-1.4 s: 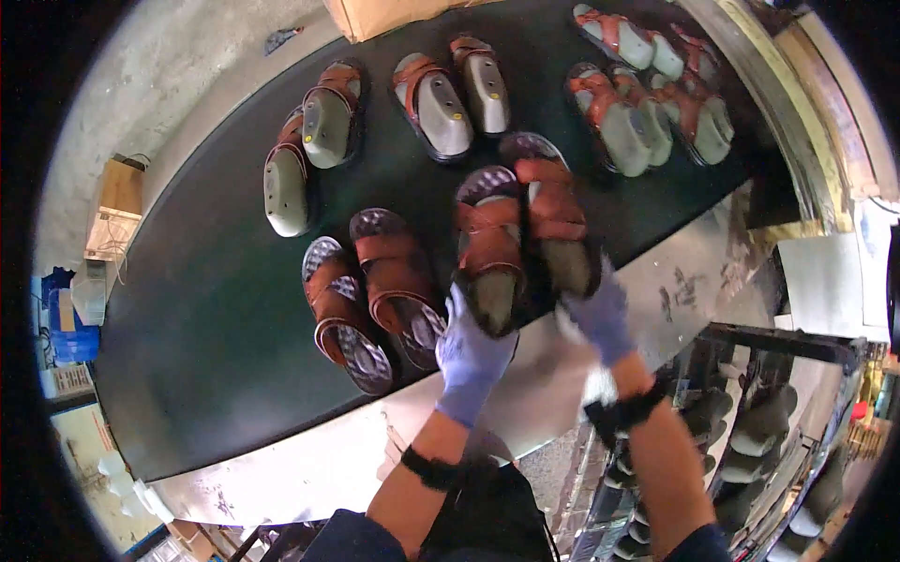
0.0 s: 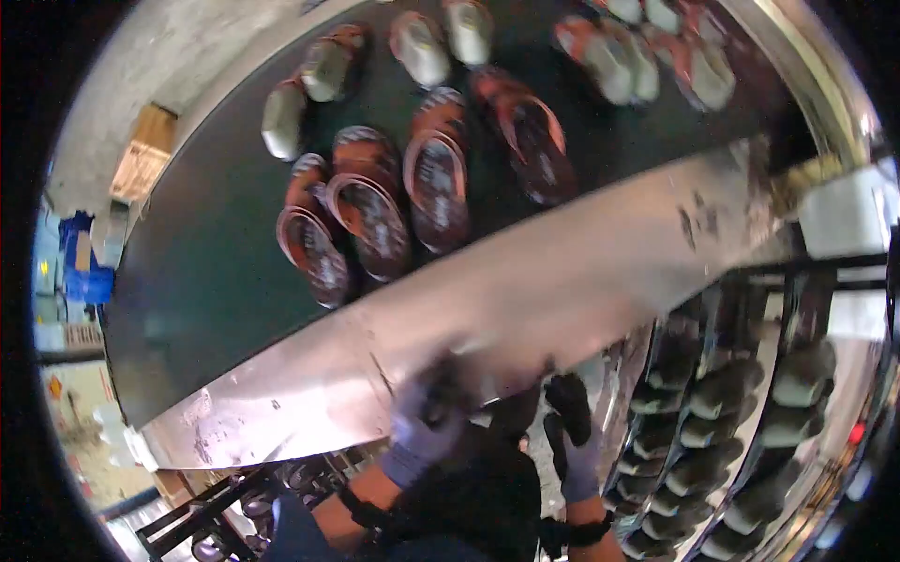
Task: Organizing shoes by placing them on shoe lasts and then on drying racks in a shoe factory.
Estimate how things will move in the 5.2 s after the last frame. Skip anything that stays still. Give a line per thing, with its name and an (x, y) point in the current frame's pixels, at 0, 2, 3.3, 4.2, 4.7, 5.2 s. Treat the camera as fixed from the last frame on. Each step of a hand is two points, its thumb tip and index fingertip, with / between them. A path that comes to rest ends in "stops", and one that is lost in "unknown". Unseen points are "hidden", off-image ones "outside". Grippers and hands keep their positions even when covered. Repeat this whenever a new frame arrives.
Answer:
grey shoe last: (283, 124) (283, 124) (400, 443) hidden hidden hidden
grey shoe last: (325, 70) (325, 70) (451, 450) hidden hidden hidden
brown sandal: (413, 34) (413, 34) (413, 34) (413, 34) (413, 34) (333, 71)
brown sandal: (464, 11) (464, 11) (464, 11) (464, 11) (464, 11) (385, 47)
grey shoe last: (423, 56) (423, 56) (423, 56) (423, 56) (423, 56) (358, 136)
grey shoe last: (471, 35) (471, 35) (471, 35) (471, 35) (471, 35) (414, 119)
left hand: (465, 407)/(441, 370) (276, 376)/(265, 359) (387, 493)/(392, 465) (579, 545)/(578, 541) (422, 288)/(403, 247) (322, 81)/(304, 71)
right hand: (550, 422)/(569, 387) (328, 328)/(317, 309) (461, 497)/(471, 466) (573, 551)/(581, 546) (549, 387)/(559, 347) (340, 72)/(369, 34)

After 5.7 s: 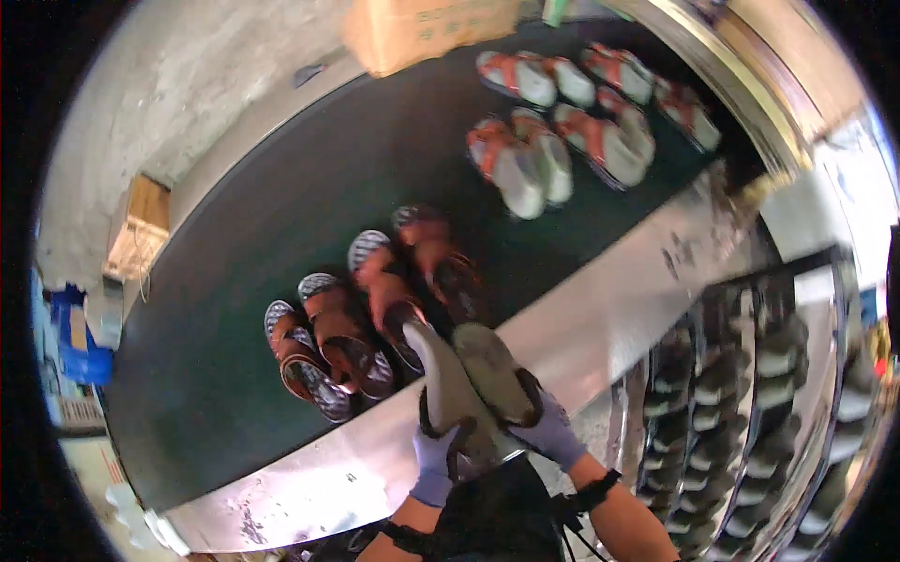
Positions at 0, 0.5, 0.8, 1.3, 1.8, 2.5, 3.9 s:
brown sandal: (305, 361) (305, 361) (305, 361) (305, 361) (305, 361) (269, 346) outside
brown sandal: (345, 336) (345, 336) (345, 336) (345, 336) (345, 336) (309, 337) outside
brown sandal: (385, 292) (385, 292) (385, 292) (385, 292) (385, 292) (377, 304) outside
brown sandal: (440, 264) (440, 264) (440, 264) (440, 264) (440, 264) (390, 252) outside
grey shoe last: (449, 391) (591, 554) outside hidden hidden hidden hidden
grey shoe last: (494, 374) outside outside hidden hidden hidden hidden
left hand: (465, 419)/(432, 391) (583, 554)/(584, 552) (607, 561)/outside (617, 539)/(615, 538) (556, 490)/(546, 471) (288, 361)/(283, 364) outside
right hand: (509, 419)/(533, 374) outside outside outside/(601, 561) (591, 534)/(593, 523) (390, 296)/(405, 288) outside

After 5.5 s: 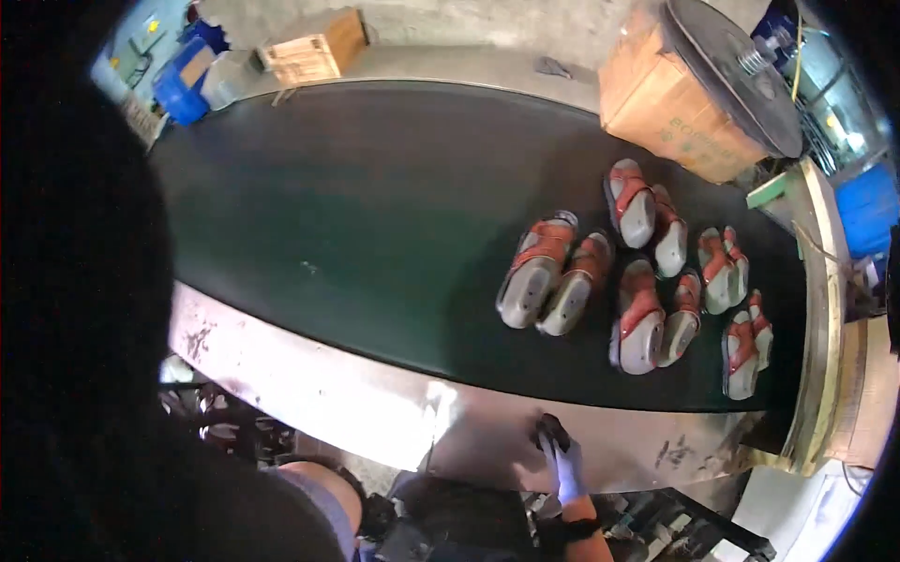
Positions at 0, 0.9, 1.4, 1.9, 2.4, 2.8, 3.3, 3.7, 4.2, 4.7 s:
brown sandal: (541, 253) (547, 215) (493, 346) (493, 346) (493, 346) (493, 346) (455, 298) (345, 400) (312, 496) hidden
brown sandal: (586, 267) (596, 232) (542, 354) (542, 354) (542, 354) (542, 354) (501, 324) (387, 414) (331, 485) hidden
grey shoe last: (526, 292) (530, 257) (472, 457) (535, 502) hidden hidden hidden hidden hidden hidden
grey shoe last: (567, 303) (610, 245) (540, 487) (535, 525) hidden hidden hidden hidden hidden hidden
left hand: (474, 354)/(421, 273) (535, 271)/(519, 224) (448, 489)/(449, 457) (540, 506)/(539, 497) (568, 504)/(576, 497) (526, 520)/(537, 504) (479, 342)/(448, 314) (368, 432)/(352, 415) (327, 488)/(327, 489) (391, 475)/(396, 470)
right hand: (535, 448)/(539, 432) (568, 278)/(600, 247) (496, 505)/(521, 483) (512, 527)/(520, 522) (543, 508)/(548, 508) (561, 526)/(566, 519) (561, 455)/(582, 437) (572, 445)/(588, 428) (562, 444)/(568, 431) (539, 439)/(545, 422)

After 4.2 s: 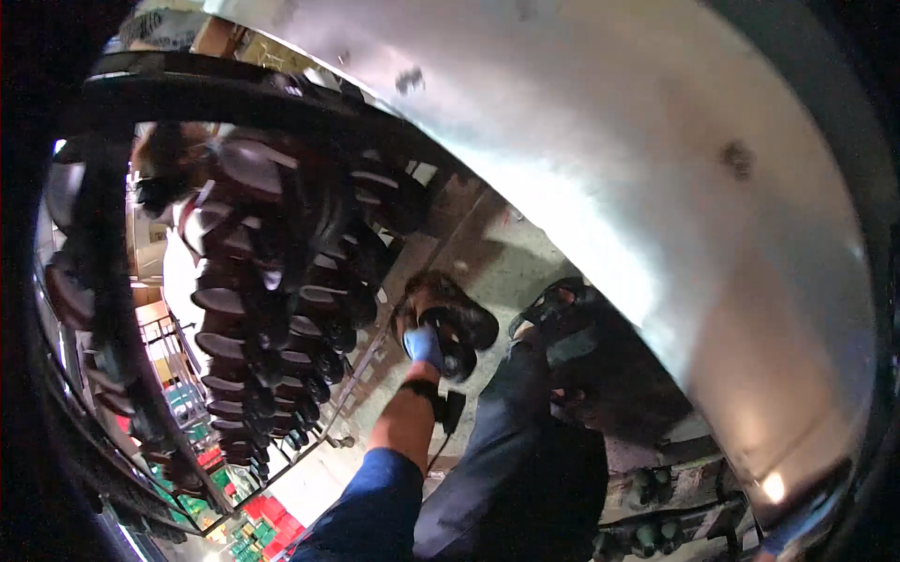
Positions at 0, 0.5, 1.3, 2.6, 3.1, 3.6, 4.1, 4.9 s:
left hand: (448, 317)/(447, 317) (595, 374)/(603, 365) unknown

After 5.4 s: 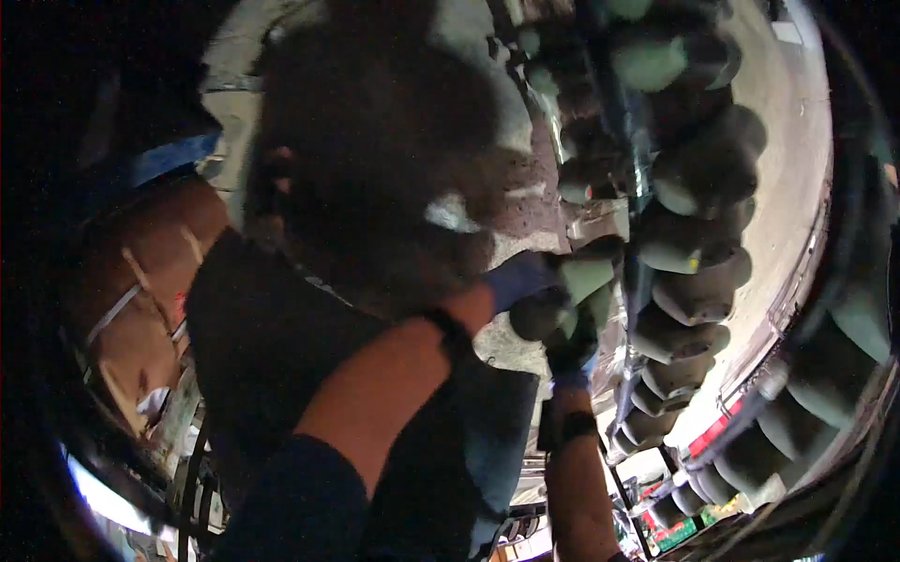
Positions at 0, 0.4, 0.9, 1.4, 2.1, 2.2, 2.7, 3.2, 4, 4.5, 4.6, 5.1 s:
grey shoe last: hidden hidden hidden hidden (147, 450) (288, 484) (582, 342) hidden hidden hidden hidden hidden
grey shoe last: hidden hidden hidden hidden (282, 464) (435, 489) (584, 373) hidden hidden hidden hidden hidden
left hand: (565, 308)/(565, 276) (567, 272)/(564, 252) unknown
right hand: (554, 324)/(580, 302) (588, 307)/(590, 284) unknown

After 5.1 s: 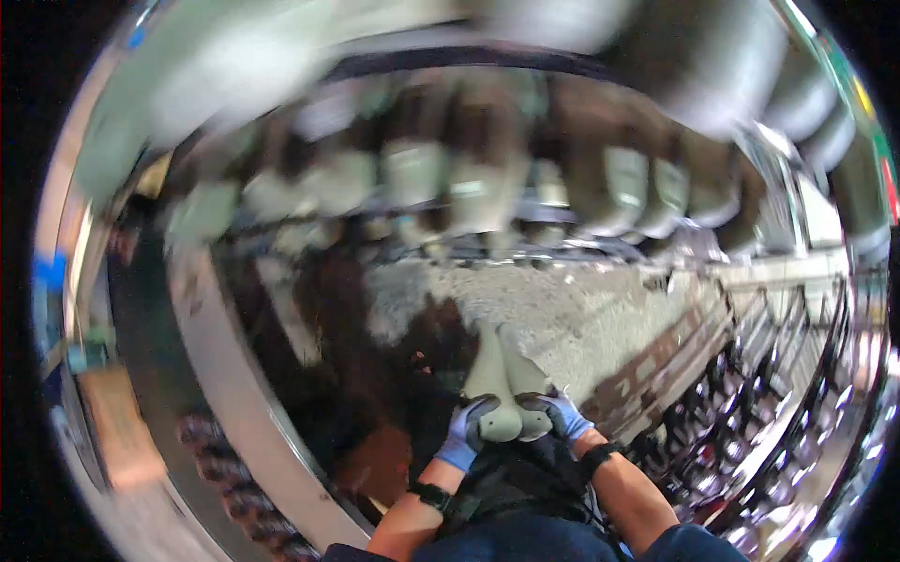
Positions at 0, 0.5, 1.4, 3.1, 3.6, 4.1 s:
brown sandal: hidden hidden hidden (459, 550) (531, 468) hidden
brown sandal: hidden hidden hidden (441, 531) (507, 463) hidden
brown sandal: hidden hidden hidden (515, 551) (599, 444) hidden
brown sandal: hidden hidden hidden (500, 533) (580, 433) hidden
grey shoe last: (491, 386) (573, 276) hidden hidden hidden hidden
grey shoe last: (527, 384) (609, 274) hidden hidden hidden hidden
left hand: (480, 402)/(488, 396) (565, 288)/(568, 282) (439, 425)/(428, 411) (511, 535)/(514, 533) (583, 427)/(587, 428) (539, 480)/(538, 475)
right hand: (528, 402)/(524, 388) (596, 286)/(602, 282) (513, 360)/(518, 351) (441, 547)/(443, 546) (516, 469)/(514, 465) (506, 487)/(504, 483)

